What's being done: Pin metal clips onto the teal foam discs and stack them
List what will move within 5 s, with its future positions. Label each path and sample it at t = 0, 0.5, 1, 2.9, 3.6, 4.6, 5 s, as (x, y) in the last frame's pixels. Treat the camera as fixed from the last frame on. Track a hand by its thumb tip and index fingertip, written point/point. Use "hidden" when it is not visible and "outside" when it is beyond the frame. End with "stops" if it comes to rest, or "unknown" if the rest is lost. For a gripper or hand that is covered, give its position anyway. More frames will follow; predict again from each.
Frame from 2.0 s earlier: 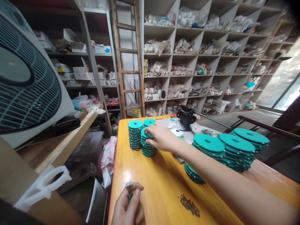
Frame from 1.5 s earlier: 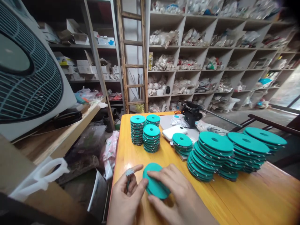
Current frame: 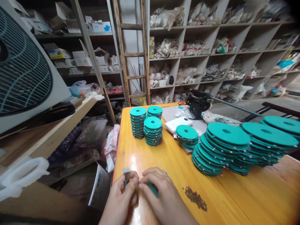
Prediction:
strip of metal clips: (127, 172) (138, 179) (136, 177) (132, 177) (130, 173) (127, 180) (126, 175)
teal foam disc: (152, 188) (158, 185) (157, 186) (155, 192) (167, 148) stops
teal foam disc: (153, 123) (153, 123) (153, 123) (153, 123) (153, 123) (149, 184) (150, 187)
left hand: (138, 175)/(137, 181) (143, 183)/(140, 189) (140, 180)/(136, 189) (135, 178)/(134, 189) (134, 174)/(132, 182) (139, 179)/(138, 183) (139, 176)/(138, 181)
right hand: (143, 186)/(139, 188) (145, 181)/(140, 186) (146, 183)/(143, 189) (149, 189)/(147, 196) (167, 141)/(160, 138) (147, 191)/(143, 172) (150, 193)/(139, 181)

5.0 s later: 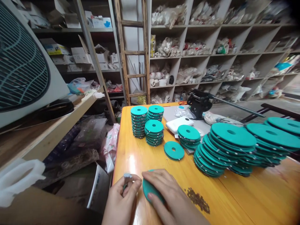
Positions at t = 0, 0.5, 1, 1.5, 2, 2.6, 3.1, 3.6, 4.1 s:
strip of metal clips: (128, 176) (138, 179) (131, 175) (131, 175) (131, 175) (133, 176) (137, 178) (126, 171) (131, 173)
teal foam disc: (153, 189) (156, 192) (159, 189) (158, 191) (158, 192) (159, 191) (159, 190) (159, 190) hidden
left hand: (141, 177)/(140, 182) (138, 183)/(134, 175) (136, 179)/(131, 186) (135, 178)/(130, 184) (137, 178)/(131, 182) (138, 180)/(132, 178) (138, 181)/(136, 182) (131, 171)/(133, 178) (136, 174)/(137, 188)
right hand: (153, 195)/(142, 183) (146, 180)/(141, 185) (146, 186)/(143, 193) (146, 189)/(143, 197) (147, 189)/(145, 197) (147, 186)/(146, 195) (147, 188)/(146, 195) (158, 205)/(154, 194) (163, 139)/(156, 133)

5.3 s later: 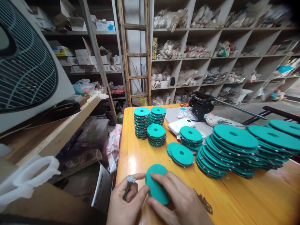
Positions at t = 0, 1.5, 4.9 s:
teal foam disc: (158, 183) (163, 198) (183, 151)
teal foam disc: (156, 130) (156, 130) (155, 192)
right hand: (151, 194)/(151, 179) (151, 185)/(149, 191) (156, 208)/(149, 184)

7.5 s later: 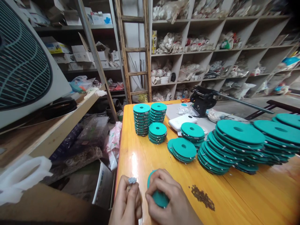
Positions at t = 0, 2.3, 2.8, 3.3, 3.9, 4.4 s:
strip of metal clips: (132, 181) (125, 179) (136, 182) (132, 180) (132, 180) hidden
teal foam disc: (159, 190) (184, 147) stops
teal foam disc: (157, 129) (158, 200) (158, 201) (161, 202) (160, 202) (163, 197)
left hand: (135, 182)/(135, 188) (140, 180)/(138, 188) (139, 185)/(135, 181) (137, 181)/(136, 193) (138, 181)/(134, 182) unknown
right hand: (153, 194)/(152, 200) (165, 207)/(153, 207) (143, 185)/(140, 188) (144, 191)/(143, 198) (143, 195)/(140, 200) (149, 190)/(149, 198)

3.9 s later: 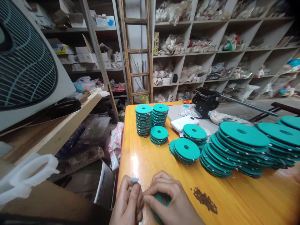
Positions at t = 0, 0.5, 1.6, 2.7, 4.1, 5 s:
strip of metal clips: (134, 180) hidden (135, 173) (173, 130) (135, 170) (147, 175)
teal foam disc: (162, 203) (165, 198) (189, 144) (184, 132) (180, 132) (180, 132)
teal foam disc: (159, 132) (159, 132) (159, 132) (159, 132) (159, 187) (170, 196)
right hand: (145, 196)/(142, 201) (150, 191)/(150, 199) (202, 180)/(196, 184) (180, 156)/(176, 159) (161, 200)/(156, 180) (152, 177)/(150, 183)

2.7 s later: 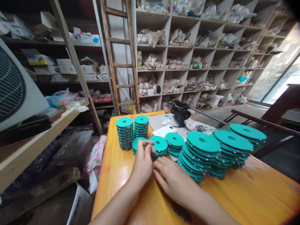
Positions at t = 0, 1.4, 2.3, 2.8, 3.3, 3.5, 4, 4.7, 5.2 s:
strip of metal clips: (149, 143) (110, 191) (122, 195) (116, 192) (117, 194) (120, 196) (99, 188) (113, 189) (105, 188)
teal foam disc: (138, 143) (134, 207) (143, 216) (143, 216) (143, 215) (143, 215) (145, 208) (157, 140) (159, 143)
left hand: (148, 143)/(150, 149) (123, 193)/(123, 200) (126, 200)/(125, 213) (120, 193)/(118, 210) (122, 196)/(120, 213) (124, 198)/(122, 212) (109, 187)/(108, 200) (118, 189)/(117, 206) (110, 187)/(111, 200)
right hand: (157, 168)/(154, 171) (137, 221)/(132, 199) (128, 196)/(125, 205) (134, 195)/(133, 207) (133, 196)/(132, 208) (131, 198)/(127, 206) (140, 203)/(139, 215) (157, 150)/(157, 147) (136, 154)/(135, 155)

